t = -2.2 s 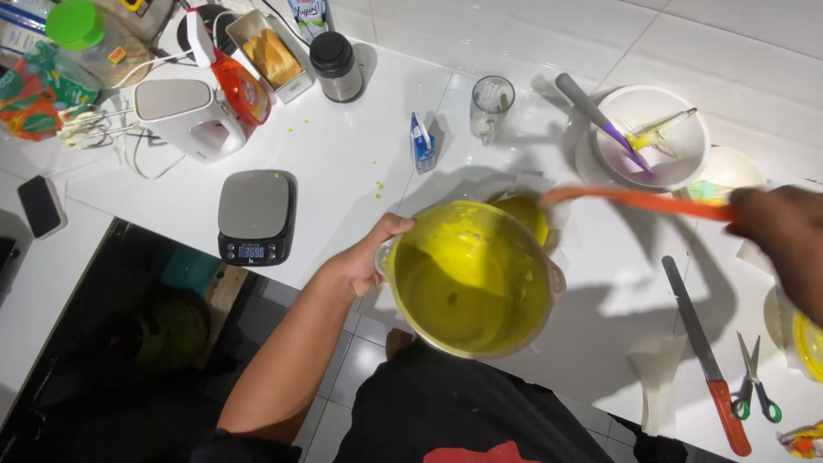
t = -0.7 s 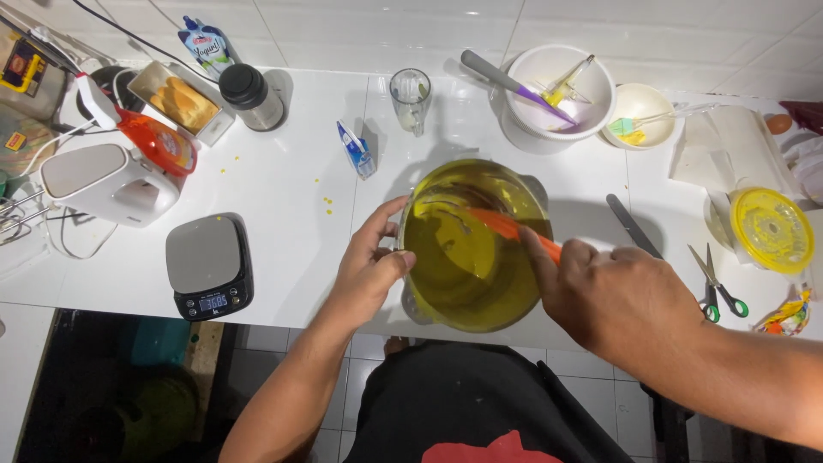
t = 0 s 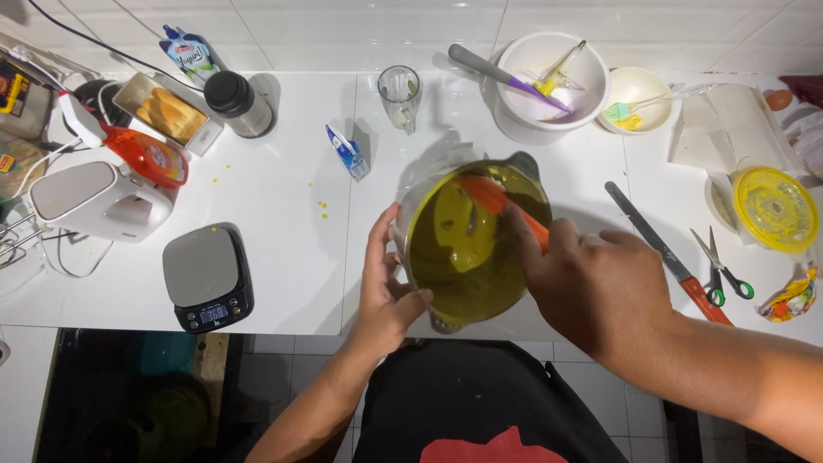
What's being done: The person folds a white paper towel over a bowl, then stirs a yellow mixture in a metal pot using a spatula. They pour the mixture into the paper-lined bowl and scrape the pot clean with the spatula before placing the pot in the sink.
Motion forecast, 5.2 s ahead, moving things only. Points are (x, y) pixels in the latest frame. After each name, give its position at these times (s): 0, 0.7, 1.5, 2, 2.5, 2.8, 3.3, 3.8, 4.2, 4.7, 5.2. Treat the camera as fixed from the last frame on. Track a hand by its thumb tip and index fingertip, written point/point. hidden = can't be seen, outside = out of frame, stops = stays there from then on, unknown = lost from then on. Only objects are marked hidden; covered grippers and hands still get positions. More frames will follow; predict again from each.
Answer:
steel pot: (472, 242) (479, 246) (482, 255) (485, 256) (487, 254) (483, 249) (492, 256) (491, 254) (490, 245) (489, 250) (474, 226)
orange spatula: (521, 219) (523, 242) (537, 240) (537, 254) (522, 260) (531, 259) (524, 254) (507, 256) (530, 259) (550, 226) (537, 226)
left hand: (426, 291)/(393, 208) (431, 286)/(399, 204) (421, 286)/(409, 201) (421, 288)/(413, 199) (419, 287)/(412, 195) (415, 285)/(409, 191) (418, 289)/(416, 193) (413, 287)/(415, 189) (418, 277)/(416, 184) (415, 261)/(427, 192) (406, 252)/(400, 188)
right hand: (571, 253)/(510, 209) (577, 266)/(526, 235) (604, 250)/(522, 233) (583, 272)/(524, 247) (573, 284)/(530, 248) (589, 276)/(543, 244) (585, 268)/(539, 240) (554, 273)/(516, 243) (570, 282)/(524, 245) (635, 238)/(541, 221) (576, 251)/(536, 234)

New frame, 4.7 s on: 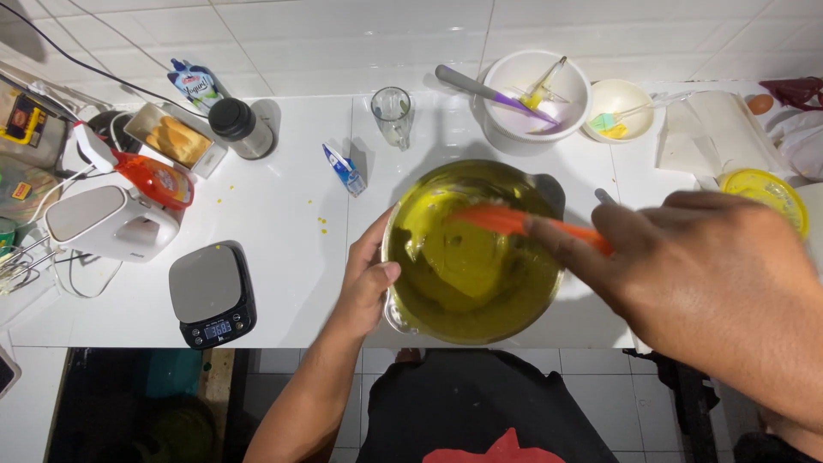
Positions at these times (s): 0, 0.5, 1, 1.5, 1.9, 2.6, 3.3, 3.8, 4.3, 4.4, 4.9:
steel pot: (475, 252) (461, 231) (468, 232) (451, 211) (444, 216) (457, 221) (450, 211) (450, 216) (455, 208) (452, 204) (447, 190)
orange spatula: (527, 225) (520, 228) (501, 193) (461, 258) (478, 179) (477, 222) (520, 189) (503, 194) (519, 183) (524, 189) (495, 211)
left hand: (404, 263)/(416, 200) (397, 256)/(391, 198) (398, 269)/(401, 199) (393, 270)/(366, 184) (385, 275)/(359, 183) (400, 278)/(370, 177) (397, 268)/(360, 175) (382, 273)/(357, 176) (385, 254)/(372, 167) (388, 247)/(370, 167) (396, 238)/(362, 163)
right hand: (605, 233)/(518, 221) (557, 250)/(519, 236) (559, 233)/(500, 188) (534, 287)/(467, 242) (525, 210)/(485, 184) (548, 223)/(494, 210) (580, 223)/(520, 197) (582, 227)/(526, 193) (593, 230)/(525, 189) (596, 221)/(520, 187) (552, 251)/(509, 201)

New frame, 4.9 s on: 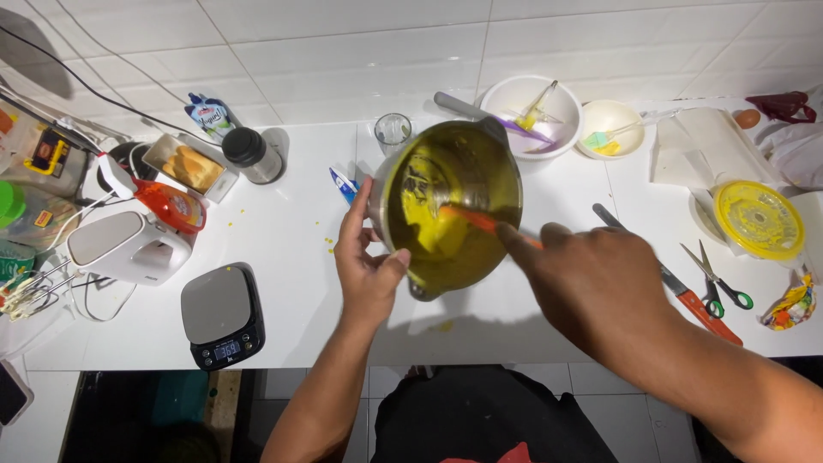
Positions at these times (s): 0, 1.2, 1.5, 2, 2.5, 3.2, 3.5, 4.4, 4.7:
steel pot: (447, 206) (486, 270) (481, 251) (471, 239) (449, 224) (469, 207) (473, 209) (454, 197) (461, 196)
orange spatula: (494, 225) (459, 212) (527, 236) (513, 205) (479, 268) (510, 204) (497, 235) (483, 208) (498, 206)
left hand: (401, 251)/(368, 184) (413, 240)/(440, 234) (412, 257)/(413, 197) (397, 273)/(395, 188) (381, 263)/(374, 179) (420, 250)/(404, 160) (428, 238)/(408, 171) (407, 239)/(385, 175) (414, 226)/(395, 172)
right hand: (549, 261)/(506, 215) (533, 187)/(548, 221) (568, 250)/(534, 234) (563, 250)/(505, 202) (509, 270)/(472, 260) (571, 237)/(526, 203) (520, 247)/(509, 246) (517, 226)/(496, 212) (540, 209)/(519, 211)

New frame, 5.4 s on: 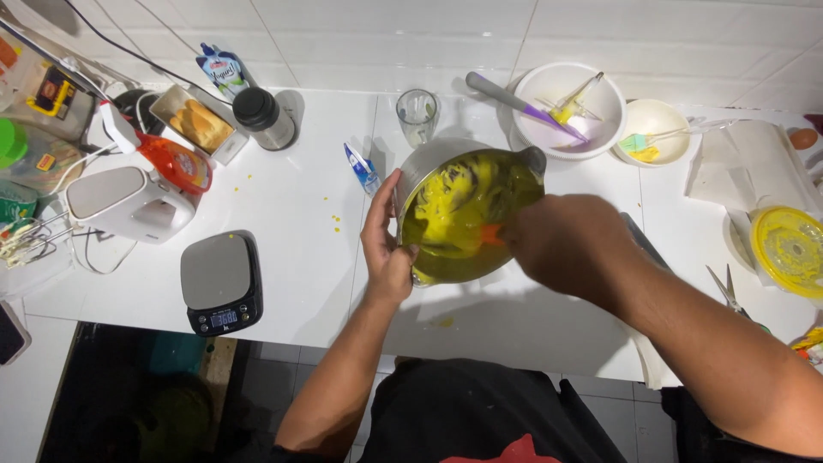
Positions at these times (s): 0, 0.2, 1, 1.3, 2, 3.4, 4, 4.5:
orange spatula: (492, 234) (462, 250) (460, 236) (437, 241) (441, 236) (449, 244) (477, 235) (467, 225)
right hand: (512, 236)/(525, 247) (486, 243)/(501, 261) (468, 228)/(487, 242) (448, 230)/(472, 239) (460, 224)/(474, 227) (488, 254)/(499, 269) (490, 226)/(501, 216) (480, 206)/(499, 217)

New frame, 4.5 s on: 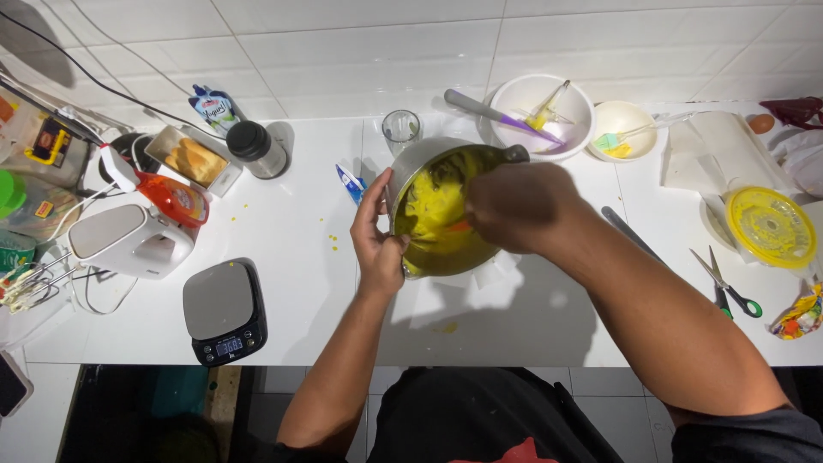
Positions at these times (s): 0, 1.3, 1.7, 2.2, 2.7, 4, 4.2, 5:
steel pot: (457, 206) (464, 214) (465, 212) (447, 205) (465, 188) (493, 161) (497, 162) (504, 163)
orange spatula: (460, 226) (472, 242) (435, 239) (490, 181) (495, 192) (546, 199) (549, 198) hidden
left hand: (405, 247)/(389, 176) (411, 253)/(394, 176) (412, 254)/(395, 179) (398, 238)/(379, 170) (424, 225)/(400, 154) (465, 218)/(454, 148) (468, 224)/(458, 150) (477, 222)/(466, 150)
right hand: (470, 206)/(489, 216) (458, 233)/(474, 240) (457, 232)/(469, 234) (489, 199)/(504, 196) (526, 220)/(517, 203) (543, 201)/(523, 180) (545, 199)/(530, 184) (527, 210)/(517, 192)

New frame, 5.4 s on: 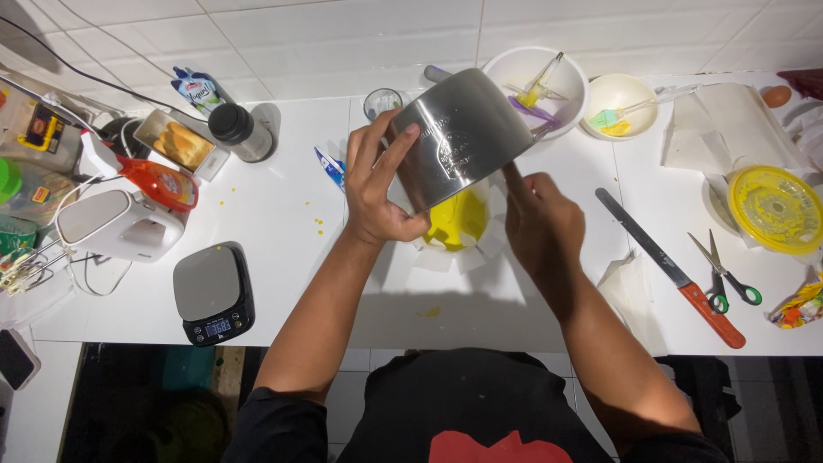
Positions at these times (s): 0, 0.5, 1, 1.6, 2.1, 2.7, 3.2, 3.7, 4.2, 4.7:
steel pot: (458, 139) (460, 141) (467, 140) (455, 131) (443, 126) (457, 132) (457, 125) (459, 127) (465, 136) (455, 148)
orange spatula: hidden (472, 197) (485, 190) (487, 165) (489, 142) (490, 178) (483, 165) (468, 169) (489, 195) (485, 215)
left hand: (435, 198)/(416, 123) (440, 204)/(421, 128) (444, 203)/(426, 130) (423, 196)/(406, 117) (410, 190)/(390, 109) (437, 195)/(417, 120) (425, 187)/(409, 109) (419, 193)/(403, 112) (437, 195)/(432, 121) (438, 203)/(425, 137)
right hand: (517, 188)/(501, 163) (485, 206)/(472, 190) (490, 201)/(481, 187) (518, 184)/(497, 143) (514, 179)/(497, 145) (502, 198)/(491, 168) (498, 196)/(489, 170) (482, 181)/(470, 159) (501, 206)/(488, 191) (521, 247)/(498, 219)

